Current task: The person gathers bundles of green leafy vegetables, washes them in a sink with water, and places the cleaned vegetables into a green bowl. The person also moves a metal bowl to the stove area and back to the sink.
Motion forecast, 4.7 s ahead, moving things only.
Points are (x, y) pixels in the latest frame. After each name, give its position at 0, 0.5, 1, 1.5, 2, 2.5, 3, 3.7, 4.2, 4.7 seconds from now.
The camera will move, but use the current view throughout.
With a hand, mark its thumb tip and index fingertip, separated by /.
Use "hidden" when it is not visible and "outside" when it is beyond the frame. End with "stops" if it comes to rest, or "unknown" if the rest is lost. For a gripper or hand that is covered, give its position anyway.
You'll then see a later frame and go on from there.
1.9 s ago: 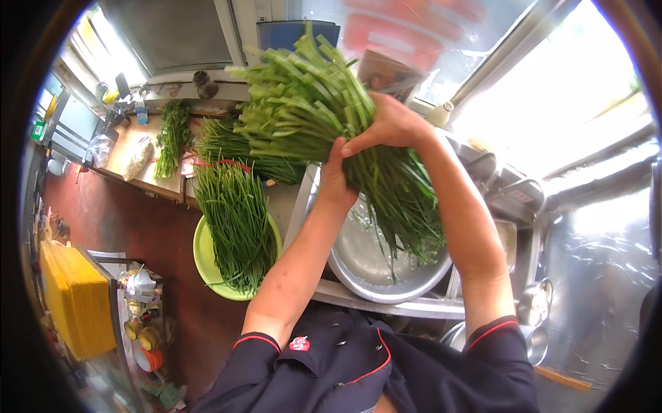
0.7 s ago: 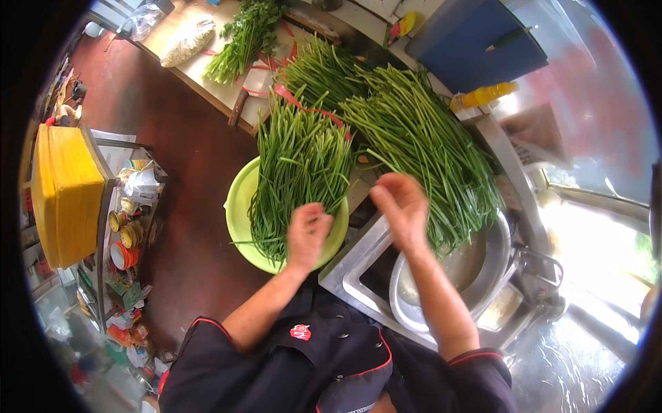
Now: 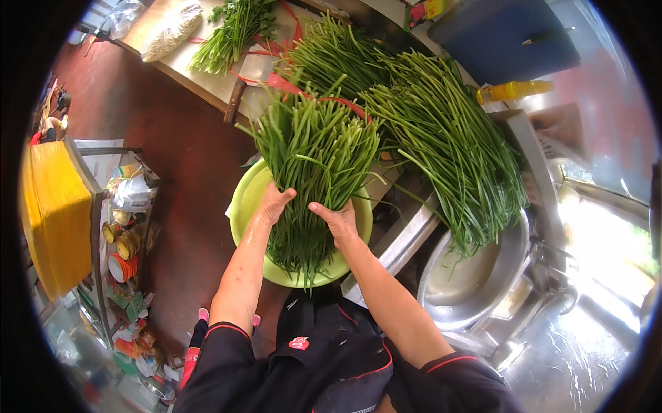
bundle of green garlic chives: (308, 181) (310, 185) (330, 197) (548, 334) (477, 292) (480, 295) (479, 301) (490, 303) (484, 301) (490, 297)
light green plastic bowl: (300, 219) (300, 219) (300, 219) (300, 219) (300, 219) (300, 219) (287, 206) (361, 220) (463, 255) (262, 213)
left hand: (294, 192)/(295, 174) (309, 220)/(303, 186) (310, 267)/(287, 205) (548, 343)/(550, 302) (492, 314)/(481, 297) (336, 285)/(337, 284) (268, 267)/(270, 262) (339, 344)/(342, 325) (409, 346)/(407, 333) (274, 277)/(275, 266)
right hand: (313, 204)/(329, 190) (295, 229)/(307, 197) (302, 291)/(319, 213) (534, 348)/(568, 292) (489, 307)/(491, 285) (485, 279)/(505, 255) (473, 283)/(487, 263) (471, 293)/(486, 278) (481, 291)/(496, 281) (500, 245)/(513, 230)

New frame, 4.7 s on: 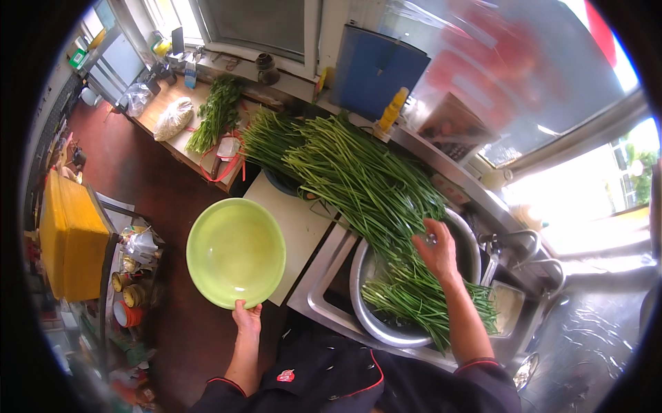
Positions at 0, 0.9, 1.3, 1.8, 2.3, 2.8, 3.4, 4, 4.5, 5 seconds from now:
bundle of green garlic chives: (364, 184) (347, 172) (350, 174) (345, 175) (344, 179) (328, 176) (315, 195) (272, 237) (283, 245) (291, 241)
light green plastic bowl: (236, 253) (250, 240) stops
left hand: (242, 298)/(244, 292) (325, 192)/(336, 191) (328, 175)/(349, 178) (308, 187)/(338, 187) (313, 183)/(341, 183) unknown
right hand: (418, 239)/(428, 222) (348, 152)/(382, 139) (342, 166)/(375, 154) (322, 183)/(358, 163) (329, 176)/(365, 165) (310, 207)/(344, 176) (308, 243)/(329, 203) (258, 273)/(251, 236) (275, 195)/(294, 193) (282, 173)/(288, 182)

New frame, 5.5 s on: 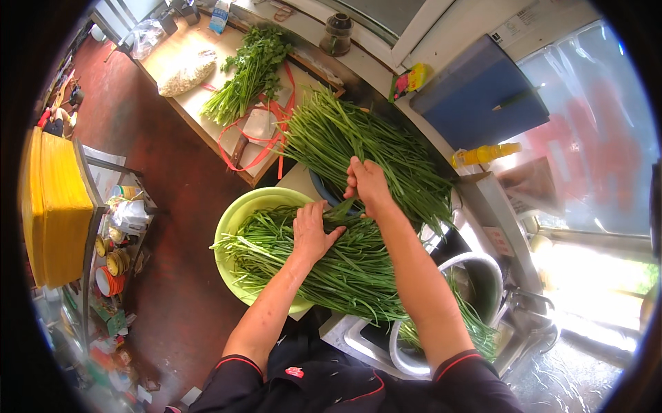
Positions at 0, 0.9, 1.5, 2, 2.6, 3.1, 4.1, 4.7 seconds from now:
bundle of green garlic chives: (460, 330) (460, 330) (460, 330) (460, 334) (454, 333) (452, 331) (447, 325) (447, 325)
left hand: (339, 229)/(325, 203) (346, 232)/(331, 209) (412, 343)/(412, 333) (423, 334)/(421, 322) (420, 300)/(430, 302) (426, 299)/(416, 300) (406, 317)/(402, 316) (404, 317)/(396, 317)
right hand: (354, 159)/(350, 174) (392, 115)/(395, 105) (466, 284)/(468, 285) (447, 294)/(454, 286) (428, 300)/(435, 296) (454, 280)/(467, 269) (469, 266)/(471, 266) (476, 300)/(482, 292)

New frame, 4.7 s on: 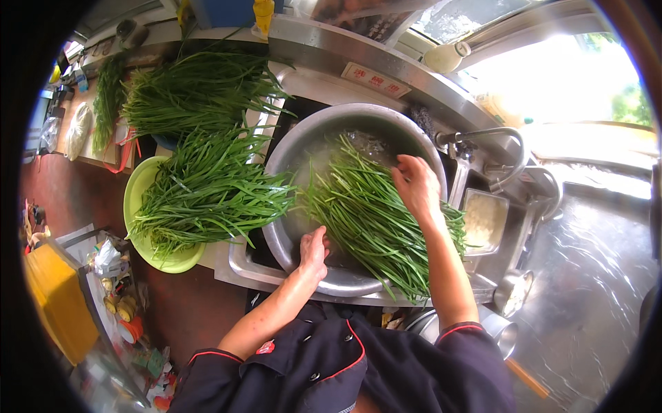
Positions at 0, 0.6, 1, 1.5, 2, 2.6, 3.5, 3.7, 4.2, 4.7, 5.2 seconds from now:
left hand: (322, 227)/(321, 230) (320, 184)/(343, 179) (316, 200)/(322, 192) (323, 173)/(338, 169) (321, 190)/(326, 185) (326, 220)/(311, 210) (441, 144)/(438, 137) (478, 165)/(474, 168) (383, 222)/(370, 215) (308, 190)/(340, 182) (343, 187)/(341, 184)
right hand: (396, 172)/(403, 159) (325, 187)/(339, 174) (358, 166)/(354, 156) (325, 179)/(335, 163) (324, 166)/(320, 154) (437, 174)/(438, 165) (502, 166)/(501, 160) (528, 189)/(521, 177) (454, 221)/(476, 212) (331, 176)/(354, 166) (375, 163)/(382, 155)

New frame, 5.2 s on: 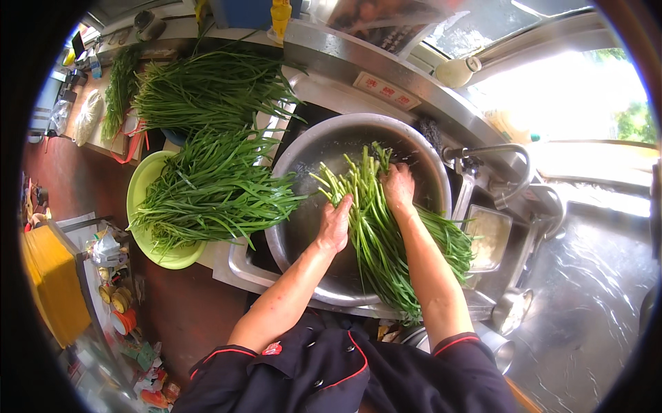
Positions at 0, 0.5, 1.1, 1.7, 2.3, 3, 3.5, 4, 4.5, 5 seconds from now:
bundle of green garlic chives: (388, 229) (384, 233) (388, 236) (396, 229) (392, 238) (381, 239) (379, 230) (373, 233) (387, 239) (372, 238)
left hand: (347, 196)/(345, 193) (354, 219)/(348, 211) (322, 199)/(322, 202) (338, 193)/(356, 192) (327, 179)/(347, 182) (341, 199)/(325, 203) (359, 203)/(354, 187) (336, 172)/(330, 165) (341, 160)/(353, 168) (349, 195)/(331, 186)
right hand: (381, 175)/(388, 167) (355, 197)/(367, 168) (373, 190)/(380, 164) (341, 200)/(360, 192) (349, 187)/(367, 167) (366, 180)/(394, 176) (379, 178)/(377, 180) (368, 172)/(371, 162) (344, 173)/(361, 158) (364, 185)/(380, 183)

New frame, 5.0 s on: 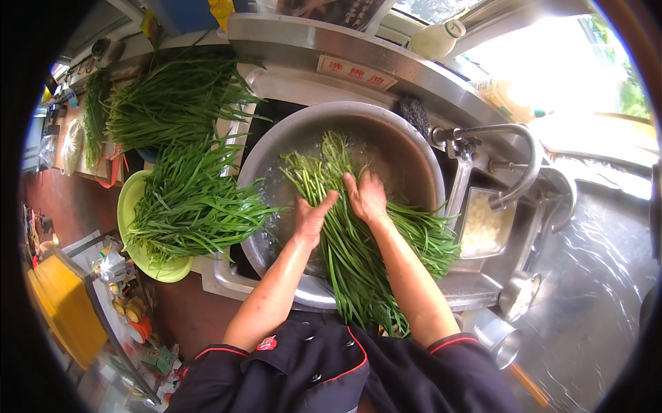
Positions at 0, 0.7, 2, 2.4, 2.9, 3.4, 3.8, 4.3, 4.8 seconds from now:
bundle of green garlic chives: (360, 232) (363, 232) (385, 259) (378, 243) (334, 180) stops
left hand: (328, 191)/(312, 180) (343, 210)/(347, 207) (366, 242)/(395, 244) (383, 255)/(388, 230) (336, 181)/(319, 151) (342, 223)/(303, 190) (337, 232)/(298, 196) (325, 218)/(291, 199) (320, 206)/(276, 185)
right hand: (346, 177)/(366, 171) (360, 193)/(354, 201) (374, 236)/(381, 220) (390, 248)/(391, 198) (357, 181)/(376, 141) (354, 208)/(378, 197) (367, 205)/(375, 199) (373, 167)/(374, 158) (377, 160)/(385, 150)

